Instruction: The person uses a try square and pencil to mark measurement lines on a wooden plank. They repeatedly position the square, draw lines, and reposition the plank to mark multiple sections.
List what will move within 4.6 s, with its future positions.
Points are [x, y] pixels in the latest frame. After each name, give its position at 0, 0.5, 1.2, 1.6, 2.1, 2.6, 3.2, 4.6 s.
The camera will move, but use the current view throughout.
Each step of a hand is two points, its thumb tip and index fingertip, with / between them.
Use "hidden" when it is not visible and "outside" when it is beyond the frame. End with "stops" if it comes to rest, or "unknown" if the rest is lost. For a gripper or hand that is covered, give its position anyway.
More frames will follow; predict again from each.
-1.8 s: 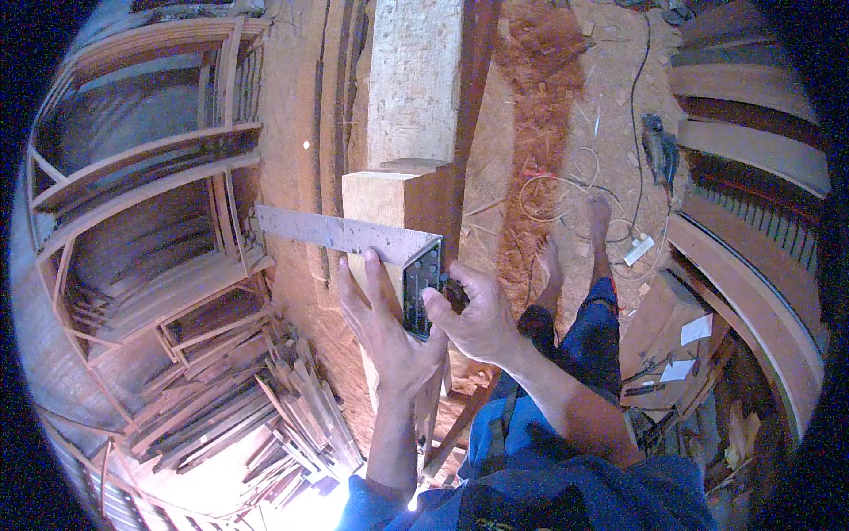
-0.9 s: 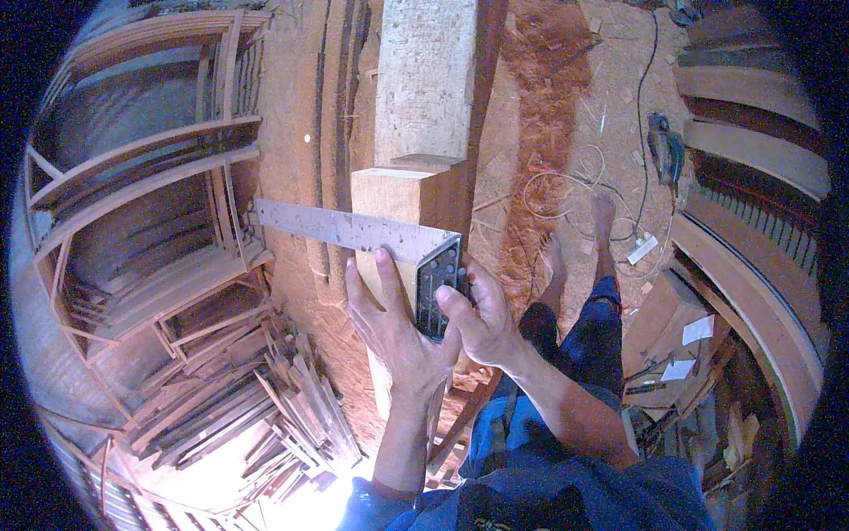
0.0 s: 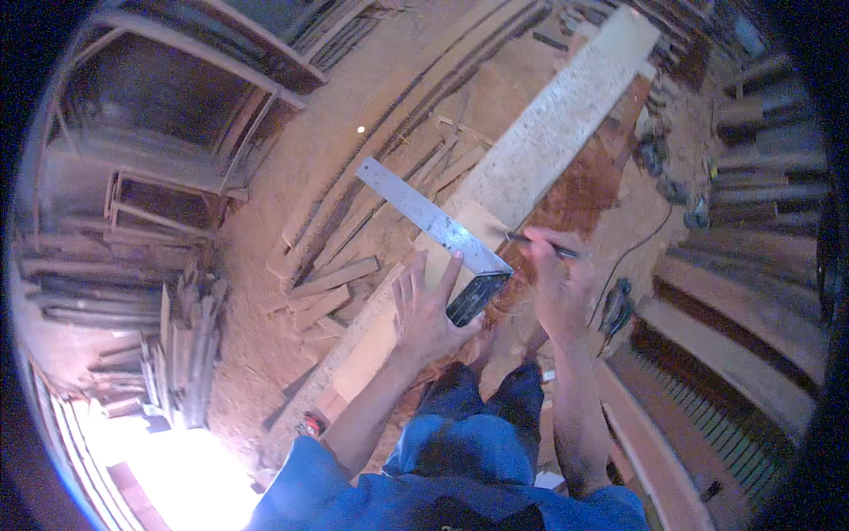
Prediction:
steel try square with black handle: [444, 232] [443, 231] [457, 248] [415, 300] [378, 411] [407, 345] [378, 327] [380, 323]
black pencil: [544, 246] [532, 213] [650, 308] [563, 231] [451, 285] [456, 195] [387, 237] [333, 364]
left hand: [476, 317]/[458, 252] [477, 315]/[459, 251] [497, 322]/[467, 291] [431, 325]/[424, 322] [404, 429]/[407, 419] [440, 369]/[447, 359] [411, 348]/[421, 335] [409, 348]/[431, 330]
right hand: [538, 245]/[532, 244] [507, 223]/[507, 216] [650, 296]/[653, 296] [551, 230]/[557, 230] [433, 305]/[433, 297] [445, 215]/[443, 207] [387, 244]/[387, 243] [317, 368]/[322, 357]

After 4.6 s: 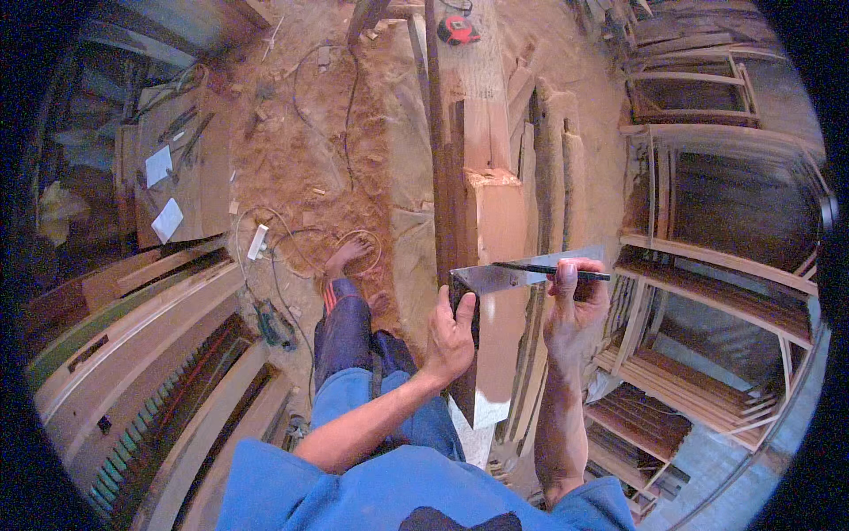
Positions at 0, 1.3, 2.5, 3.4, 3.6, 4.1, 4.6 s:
steel try square with black handle: [504, 276] [501, 277] [506, 248] [506, 248] [505, 250] [508, 246] [554, 378]
black pencil: [550, 271] [540, 262] [590, 268] [570, 253] [545, 233] [621, 250] [529, 391]
left hand: [469, 294]/[447, 286] [469, 294]/[454, 296] [469, 265]/[461, 270] [469, 265]/[463, 270] [470, 265]/[465, 270] [468, 264]/[461, 270] [531, 396]/[548, 368]
right hand: [568, 262]/[564, 266] [548, 246]/[547, 257] [603, 255]/[597, 264] [583, 239]/[578, 247] [553, 219]/[550, 227] [598, 233]/[591, 247] [542, 379]/[552, 358]

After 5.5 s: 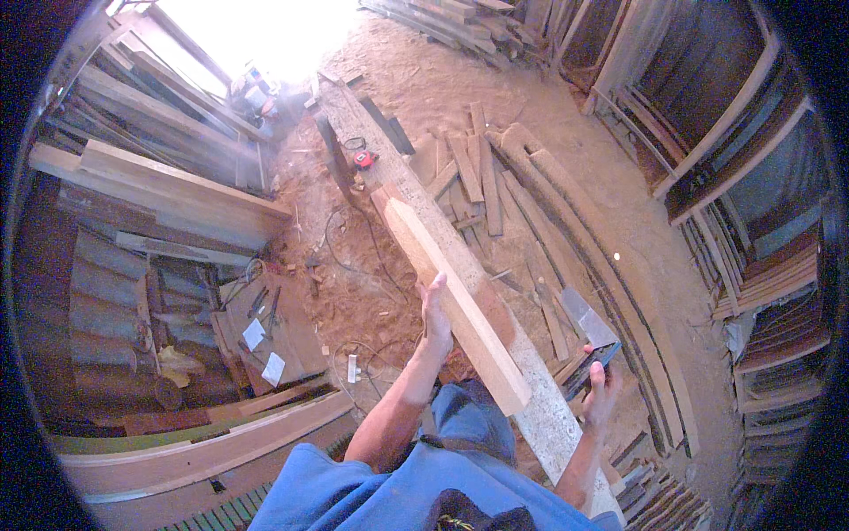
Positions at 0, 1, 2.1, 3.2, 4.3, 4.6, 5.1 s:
steel try square with black handle: [596, 333] [584, 321] [459, 267] [417, 286] [411, 288] [407, 296] [415, 284]
black pencil: [580, 385] [574, 393] [478, 266] [472, 274] [434, 216] [414, 224] [463, 197]
pale planed wooden plank: [454, 303] [451, 294] [438, 277] [431, 284] [429, 287] [431, 292] [430, 282]
left hand: [444, 280]/[437, 270] [470, 290]/[417, 266] [497, 294]/[456, 256] [494, 300]/[464, 264] [495, 295]/[461, 265] [499, 302]/[463, 272] [492, 290]/[462, 263]
right hand: [597, 363]/[588, 350] [587, 371]/[583, 353] [464, 275]/[463, 277] [459, 279]/[452, 276] [430, 219]/[434, 218] [406, 226]/[414, 225] [446, 202]/[456, 206]

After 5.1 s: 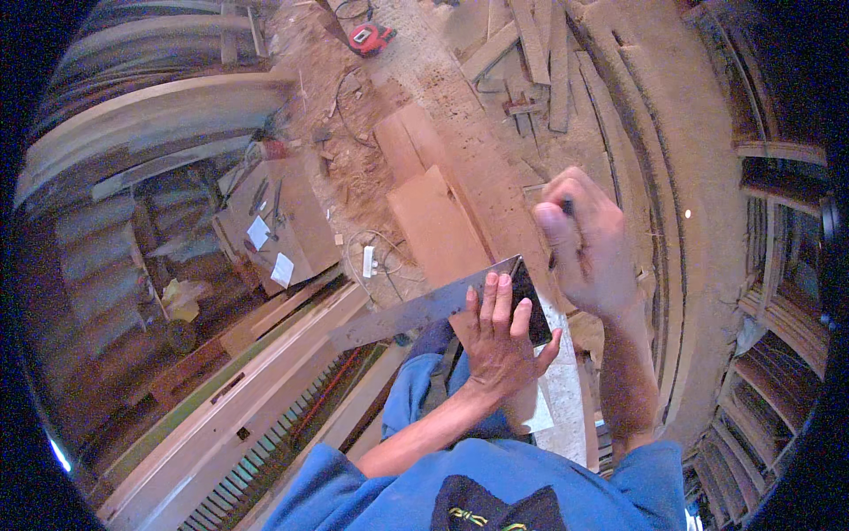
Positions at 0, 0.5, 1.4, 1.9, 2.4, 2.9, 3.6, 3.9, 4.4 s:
steel try square with black handle: [444, 303] [432, 278] [435, 277] [412, 285] [428, 275] [681, 394] [580, 413] [517, 376] [510, 390]
black pencil: [565, 208] [540, 293] [536, 293] [428, 239] [525, 202] [507, 307] [482, 401] [475, 422] [458, 420]
pale planed wooden plank: [468, 289] [463, 287] [467, 296] [471, 296] [478, 297] [485, 317] stops
left hand: [554, 330]/[525, 298] [542, 310]/[508, 270] [543, 311]/[506, 268] [545, 313]/[506, 266] [546, 301]/[507, 262] [609, 451]/[636, 442] [550, 422]/[601, 382] [475, 383]/[548, 345] [477, 386]/[551, 376]
right hand: [529, 214]/[546, 218] [519, 309]/[514, 290] [522, 299]/[513, 285] [421, 241]/[439, 236] [502, 199]/[509, 195] [686, 430]/[690, 387] [542, 441]/[536, 439] [480, 406]/[468, 404] [470, 405]/[453, 401]

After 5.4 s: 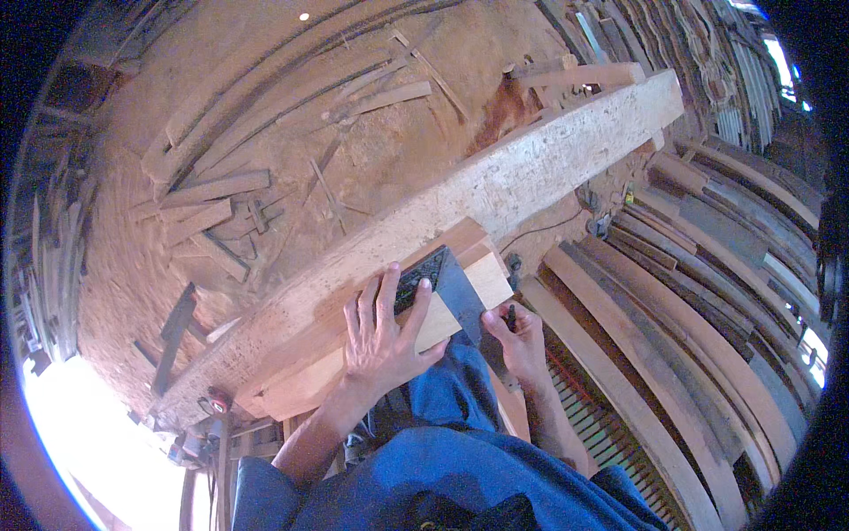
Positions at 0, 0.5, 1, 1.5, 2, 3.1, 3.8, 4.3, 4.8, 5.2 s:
steel try square with black handle: [459, 295] [460, 295] [459, 295] [459, 295] [458, 292] [504, 271] [466, 307] stops
black pencil: [511, 317] [510, 317] [508, 318] [522, 318] [499, 298] [542, 337] [523, 336] [517, 313] stops
pale planed wooden plank: [391, 339] [392, 338] [391, 340] [389, 337] [390, 338] [374, 318] [385, 335] [390, 345] stops
left hand: [437, 341]/[427, 282] [438, 342]/[429, 281] [437, 342]/[427, 283] [436, 340]/[426, 282] [432, 339]/[424, 278] [378, 379]/[367, 335] [427, 342]/[423, 298] [425, 346]/[428, 303] stops
right hand: [485, 315]/[484, 321] [486, 314]/[483, 321] [484, 315]/[483, 323] [513, 308]/[505, 319] [504, 315]/[506, 302] [526, 322]/[520, 319] [499, 335]/[501, 332] [482, 312]/[483, 317] [484, 315]/[484, 321] [484, 318]/[486, 324]

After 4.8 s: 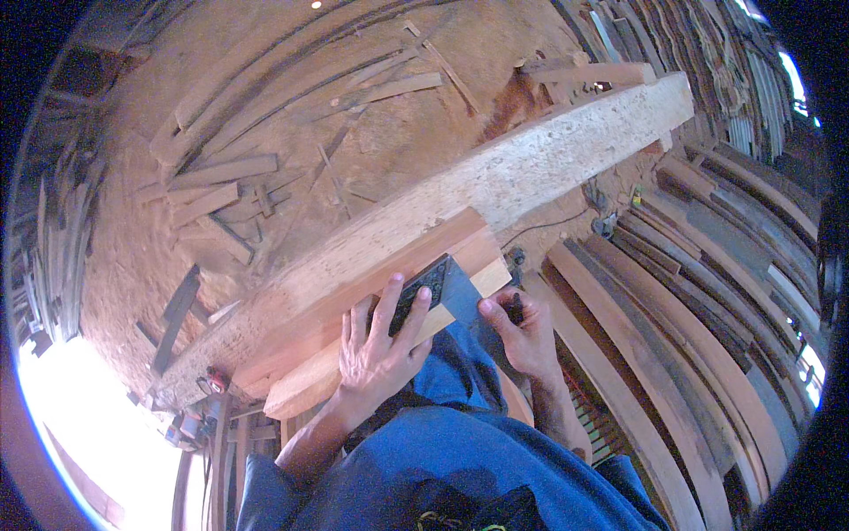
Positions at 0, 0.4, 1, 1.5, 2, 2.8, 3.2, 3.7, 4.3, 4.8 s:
steel try square with black handle: [463, 297] [460, 298] [464, 300] [463, 294] [466, 308] [244, 368] [341, 380] [360, 387] stops
black pencil: [516, 307] [517, 308] [530, 305] [502, 310] [556, 390] [376, 336] [300, 304] [331, 312] [329, 317] [234, 303]
pale planed wooden plank: [391, 332] [390, 333] [392, 330] [385, 325] [371, 321] stops
left hand: [422, 337]/[429, 292] [418, 337]/[428, 293] [420, 338]/[429, 290] [420, 332]/[427, 285] [435, 322]/[410, 270] [382, 420]/[315, 445] [380, 349]/[310, 391] [356, 304]/[311, 363] [349, 307]/[314, 355] [350, 305]/[313, 355]
right hand: [481, 305]/[481, 311] [481, 307]/[483, 313] [529, 300]/[518, 309] [502, 330]/[505, 310] [539, 381]/[538, 380] [328, 444]/[323, 388] [316, 334]/[326, 329] [342, 333]/[346, 329] [340, 337]/[336, 333] [239, 315]/[254, 316]

